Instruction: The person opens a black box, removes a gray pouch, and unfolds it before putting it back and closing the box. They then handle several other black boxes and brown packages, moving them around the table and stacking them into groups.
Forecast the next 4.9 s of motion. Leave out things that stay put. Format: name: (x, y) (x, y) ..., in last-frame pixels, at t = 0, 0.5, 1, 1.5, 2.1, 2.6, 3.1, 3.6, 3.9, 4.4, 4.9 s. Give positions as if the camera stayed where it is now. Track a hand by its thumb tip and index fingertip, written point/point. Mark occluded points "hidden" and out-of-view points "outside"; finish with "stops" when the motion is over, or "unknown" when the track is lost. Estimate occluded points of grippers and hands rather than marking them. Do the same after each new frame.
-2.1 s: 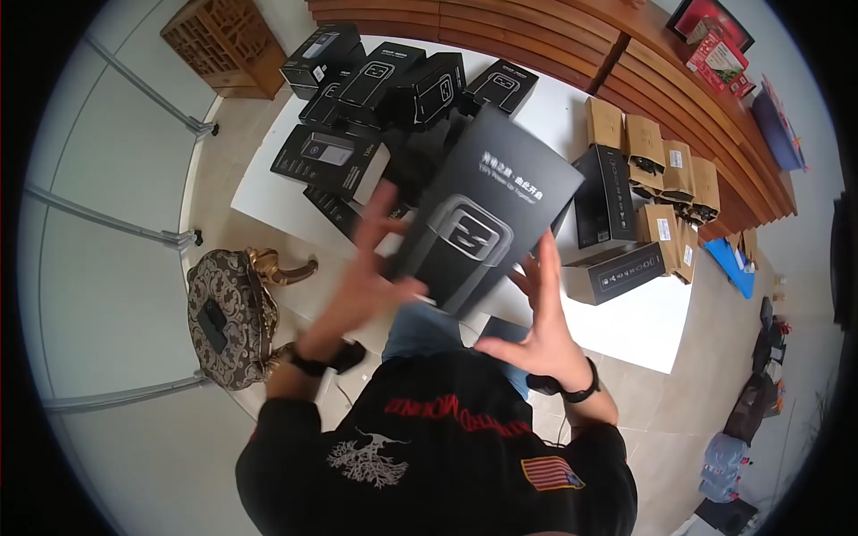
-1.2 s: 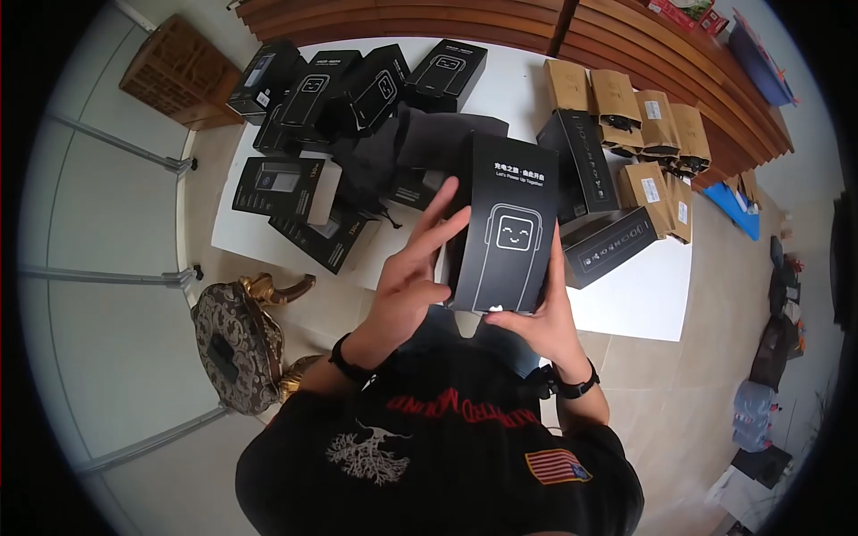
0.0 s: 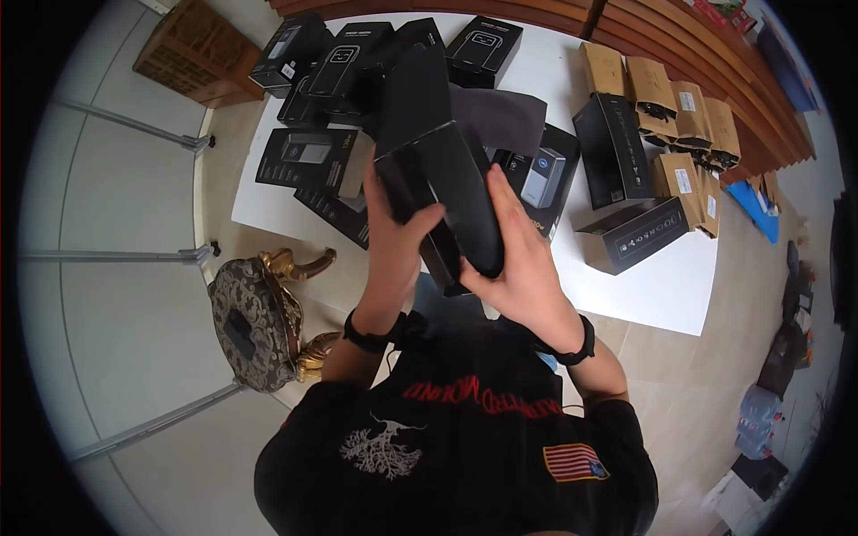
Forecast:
black box with smiley graphic: (436, 181) (402, 223) (411, 185) (411, 184) (393, 195) (394, 194) (404, 194) (409, 198) (417, 203) (453, 185) (508, 192)
gray fabric pouch: (496, 121) (496, 121) (596, 134) (565, 152) (529, 161) (530, 157) (528, 152) (532, 136) (538, 136) (601, 127) (531, 177)
left hand: (439, 208)/(387, 149) (362, 245)/(351, 201) (352, 207)/(356, 162) (347, 212)/(352, 165) (323, 221)/(344, 179) (340, 227)/(348, 179) (342, 226)/(363, 178) (350, 233)/(352, 184) (361, 229)/(364, 180) (454, 213)/(395, 144) (514, 230)/(451, 139)
right hand: (475, 257)/(495, 172) (529, 179)/(521, 154) (605, 166)/(617, 134) (587, 159)/(591, 117) (582, 199)/(571, 160) (554, 184)/(545, 169) (547, 185)/(535, 170) (537, 140)/(538, 112) (542, 148)/(548, 117) (590, 141)/(617, 105) (541, 199)/(554, 176)

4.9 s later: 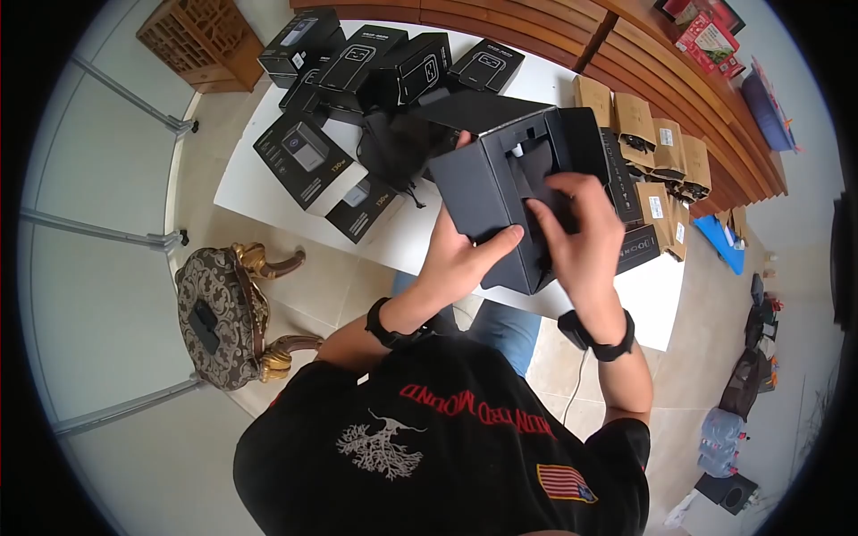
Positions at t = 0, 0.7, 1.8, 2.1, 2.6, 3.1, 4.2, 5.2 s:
black box with smiley graphic: (512, 194) (550, 235) (519, 208) (512, 198) (515, 195) (536, 226) (521, 222) (526, 215)
gray fabric pouch: (539, 181) (549, 230) hidden hidden hidden hidden hidden hidden
black printed box sleeve: (303, 154) (303, 154) (303, 154) (303, 154) (303, 154) (303, 154) (324, 151) (398, 174)
left hand: (515, 229)/(466, 142) (439, 198)/(494, 159) (498, 201)/(466, 144) (491, 198)/(449, 140) (485, 190)/(451, 153) (312, 193)/(239, 175) (324, 180)/(300, 136) (354, 212)/(360, 147)
right hand: (540, 203)/(555, 184) (578, 229)/(593, 184) (549, 265)/(573, 203) (551, 278)/(553, 225) (552, 250)/(554, 217) (562, 304)/(570, 243) (548, 293)/(561, 241) (566, 293)/(543, 250)

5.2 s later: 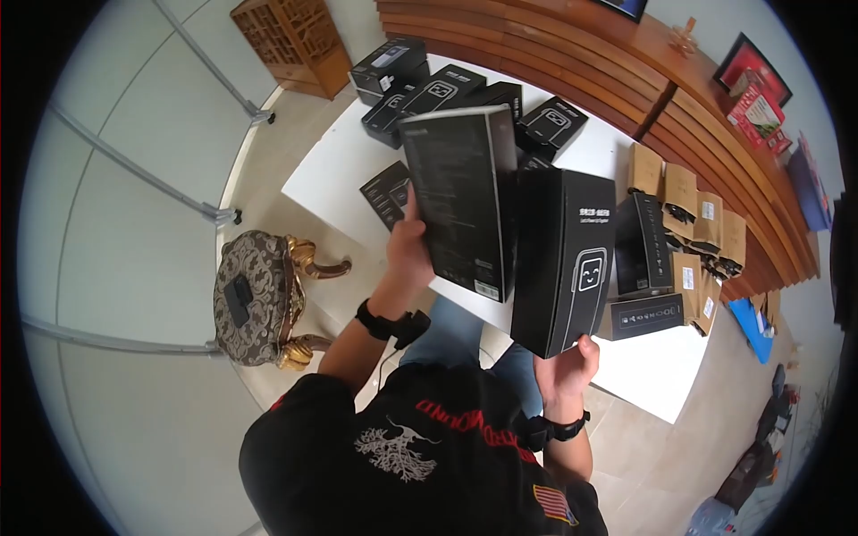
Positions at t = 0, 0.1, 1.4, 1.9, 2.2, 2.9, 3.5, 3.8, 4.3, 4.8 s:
black box with smiley graphic: (563, 261) (578, 259) (546, 296) (549, 307) (548, 308) hidden hidden hidden hidden hidden
black printed box sleeve: (460, 201) (484, 205) (493, 160) (509, 163) (518, 172) (561, 275) (535, 255) (521, 244) (444, 177) (371, 54)
black box with smiley graphic: (389, 113) (389, 113) (389, 113) (389, 113) (389, 113) (389, 113) (396, 115) (374, 138) (335, 156) (335, 156)
left hand: (415, 226)/(431, 172) (438, 230)/(456, 178) (464, 175)/(504, 167) (468, 179)/(524, 181) (475, 186)/(530, 189) (516, 288)/(543, 255) (387, 119)/(370, 124) (356, 146)/(350, 147) (403, 254)/(388, 194) (362, 66)/(342, 50)
right hand: (586, 338)/(573, 296) (595, 339)/(583, 295) (577, 361)/(563, 328) (586, 366)/(575, 325) (586, 365)/(575, 325) (617, 336)/(578, 300) (571, 314)/(552, 291) (556, 301)/(539, 280) (463, 249)/(493, 207) (483, 302)/(488, 247)

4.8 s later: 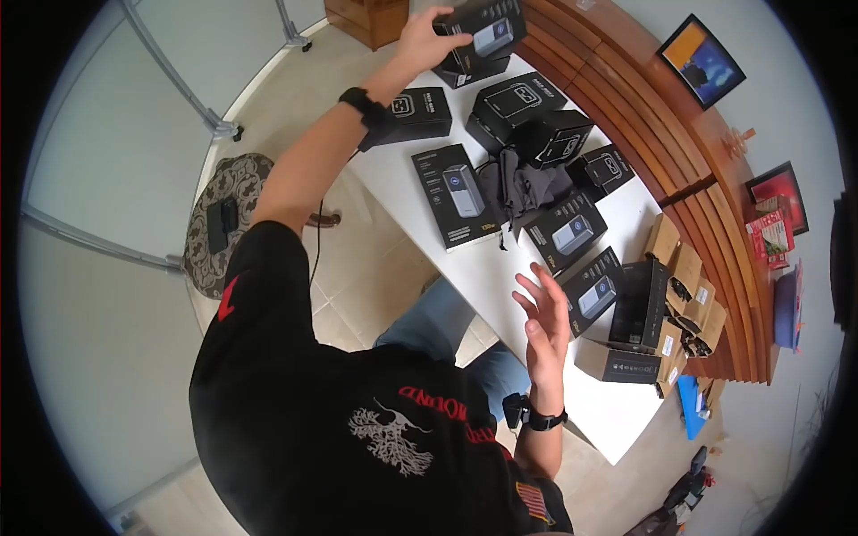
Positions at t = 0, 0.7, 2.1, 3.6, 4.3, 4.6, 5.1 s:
black printed box sleeve: (480, 32) (494, 84) stops
black box with smiley graphic: (409, 115) (409, 115) (344, 155) (629, 294) (616, 292) stops
gray fabric pouch: hidden hidden (517, 184) (517, 184) (517, 184) (522, 190) (558, 179)
left hand: (463, 38)/(447, 13) (479, 90)/(451, 58) (310, 191)/(306, 169) (585, 291)/(628, 263) (530, 191)/(558, 171) (524, 188)/(536, 179) (561, 141)/(565, 142)
right hand: (530, 321)/(542, 270) (557, 338)/(562, 304) (497, 332)/(510, 296) (573, 329)/(633, 311) (618, 339)/(643, 311) (612, 350)/(630, 333) (611, 355)/(635, 338)

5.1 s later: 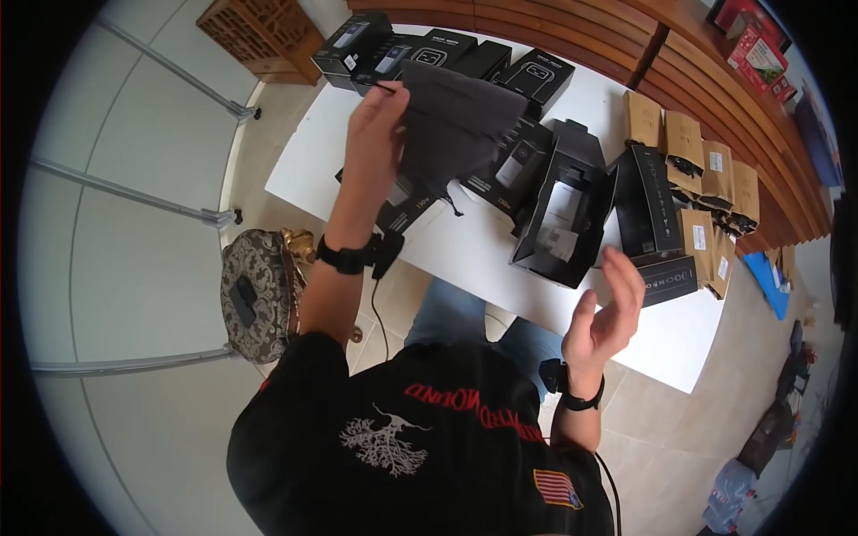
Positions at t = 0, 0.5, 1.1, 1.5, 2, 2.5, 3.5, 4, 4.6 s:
black box with smiley graphic: (566, 212) (566, 212) (566, 212) (566, 212) (566, 212) (575, 191) (569, 201) (568, 212) (572, 257)
gray fabric pouch: (456, 121) (587, 198) (541, 244) (497, 241) (511, 253) (571, 200) (577, 198) (569, 217) hidden
left hand: (406, 90)/(414, 87) (524, 239)/(548, 196) (519, 258)/(519, 222) (472, 231)/(505, 182) (525, 248)/(517, 215) (538, 251)/(538, 190) (527, 240)/(524, 195) (511, 229)/(497, 183) (534, 280)/(534, 200)
right hand: (590, 291)/(607, 261) (567, 264)/(585, 229) (555, 280)/(605, 211) (477, 316)/(491, 267) (499, 298)/(522, 257) (557, 228)/(576, 207) (569, 224)/(590, 198) (610, 249)/(641, 224) (617, 255)/(631, 209)

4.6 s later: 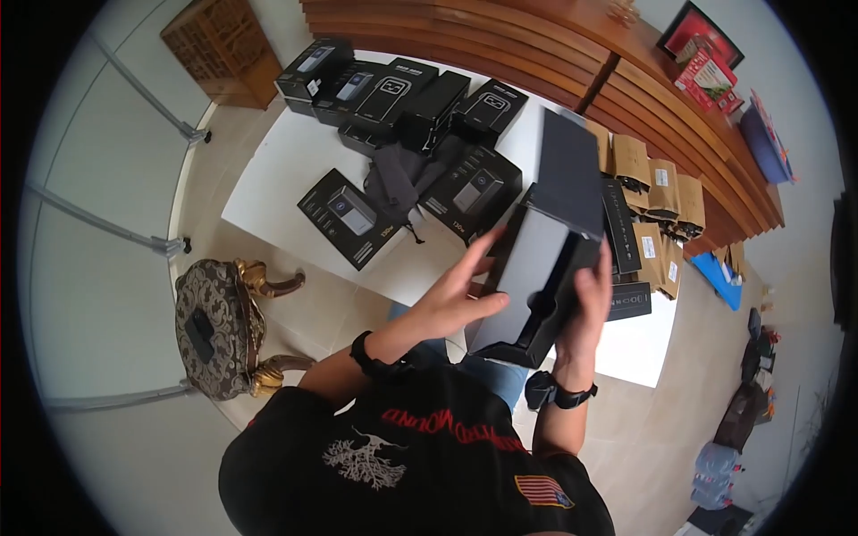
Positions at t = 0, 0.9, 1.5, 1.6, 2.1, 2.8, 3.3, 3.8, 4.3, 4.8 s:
black box with smiley graphic: (539, 275) (514, 256) (571, 267) (563, 275) (451, 292) (459, 323) (475, 327) hidden hidden hidden
black printed box sleeve: (349, 217) (349, 217) (349, 217) (349, 217) (313, 228) (366, 228) (372, 239) (484, 281) (430, 238) (334, 66)
left hand: (506, 298)/(500, 225) (486, 261)/(474, 221) (407, 240)/(362, 193) (329, 207)/(284, 188) (264, 231)/(268, 227) (293, 215)/(304, 211) (291, 229)/(298, 217) (436, 266)/(383, 220) (402, 260)/(367, 218) (320, 55)/(316, 50)
right hand: (583, 269)/(589, 227) (518, 324)/(557, 272) (588, 336)/(593, 295) (585, 344)/(588, 302) (490, 336)/(500, 289) (499, 363)/(508, 308) (523, 364)/(524, 306) (564, 308)/(572, 257) (457, 293)/(482, 248) (380, 385)/(346, 408)

